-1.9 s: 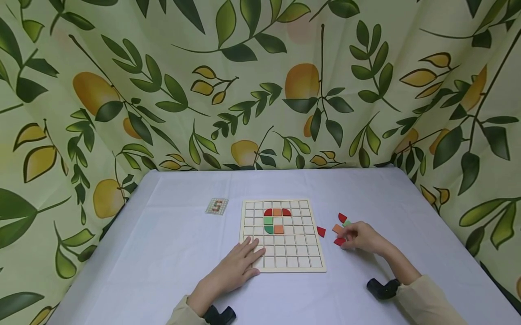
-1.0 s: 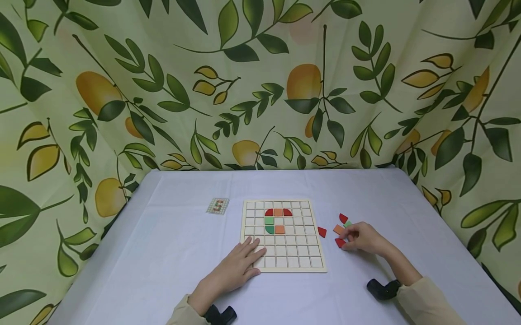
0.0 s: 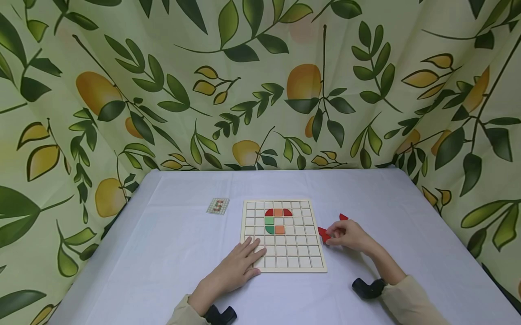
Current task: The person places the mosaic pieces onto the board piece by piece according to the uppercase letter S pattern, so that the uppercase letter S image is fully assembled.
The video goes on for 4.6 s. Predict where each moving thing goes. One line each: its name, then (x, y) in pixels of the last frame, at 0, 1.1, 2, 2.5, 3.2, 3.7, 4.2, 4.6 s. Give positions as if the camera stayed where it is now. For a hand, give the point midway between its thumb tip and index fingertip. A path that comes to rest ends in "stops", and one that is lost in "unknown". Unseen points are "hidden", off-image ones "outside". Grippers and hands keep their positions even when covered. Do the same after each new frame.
red quarter-circle mosaic piece: (326, 237) (311, 232) (299, 231) (293, 229) stops
right hand: (330, 242) (314, 236) (302, 234) (297, 233) (293, 233) stops

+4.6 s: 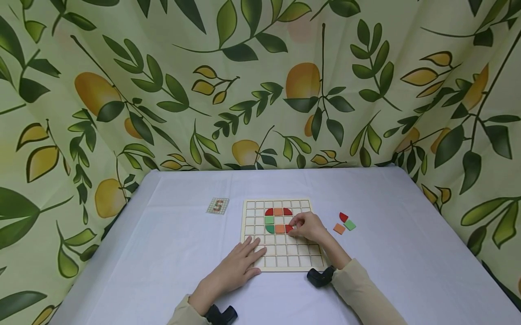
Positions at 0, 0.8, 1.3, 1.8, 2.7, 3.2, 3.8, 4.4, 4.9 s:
right hand: (292, 232) (303, 230) (316, 230) (326, 228) (347, 226) (355, 226) stops

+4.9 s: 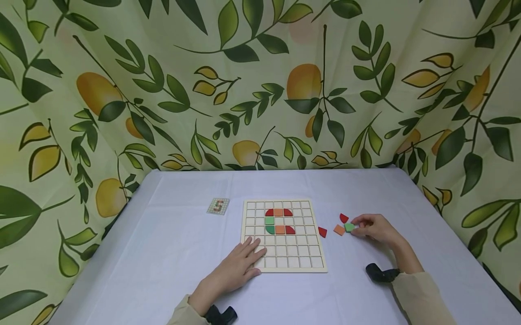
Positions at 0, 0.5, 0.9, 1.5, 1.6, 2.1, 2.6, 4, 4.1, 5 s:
light green square mosaic piece: (350, 227) (343, 227) (336, 226) (326, 229) (324, 229) (317, 230) (310, 232) (293, 238) stops
right hand: (356, 231) (349, 230) (341, 230) (332, 234) (330, 234) (322, 234) (315, 236) (299, 242) stops

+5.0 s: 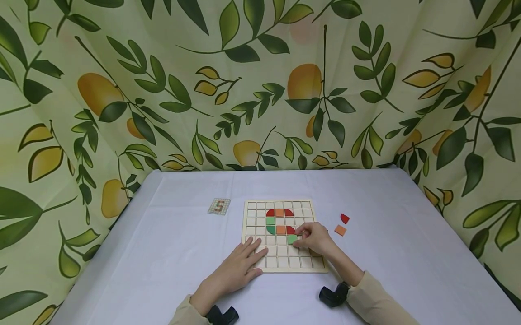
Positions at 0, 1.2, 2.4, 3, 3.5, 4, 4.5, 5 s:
right hand: (297, 243) (305, 239) (326, 235) (329, 236) (333, 237) (333, 238) (331, 237) (326, 237)

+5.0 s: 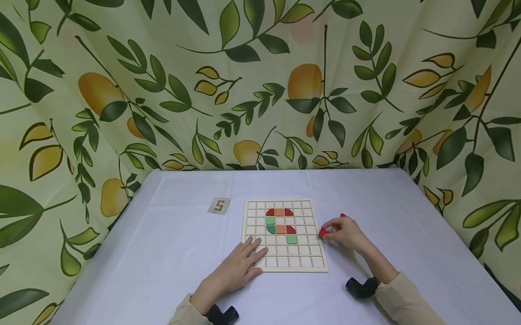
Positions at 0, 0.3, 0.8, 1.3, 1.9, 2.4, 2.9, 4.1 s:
red quarter-circle mosaic piece: (322, 233) (318, 236) (313, 240) (306, 244) (301, 247) (296, 249) stops
right hand: (326, 236) (320, 239) (313, 243) (308, 247) (302, 250) (298, 252) (296, 253) (294, 253)

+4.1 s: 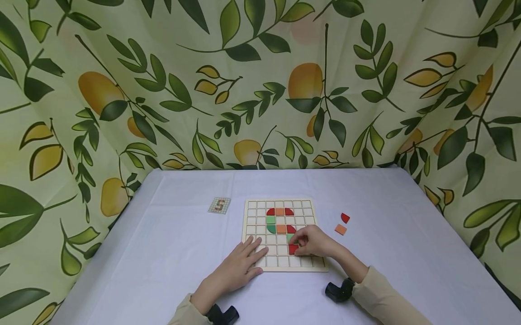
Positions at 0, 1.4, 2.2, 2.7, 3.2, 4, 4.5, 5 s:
right hand: (295, 253) (314, 241) (333, 233) (340, 232) (346, 233) (349, 235) (348, 234) (340, 234)

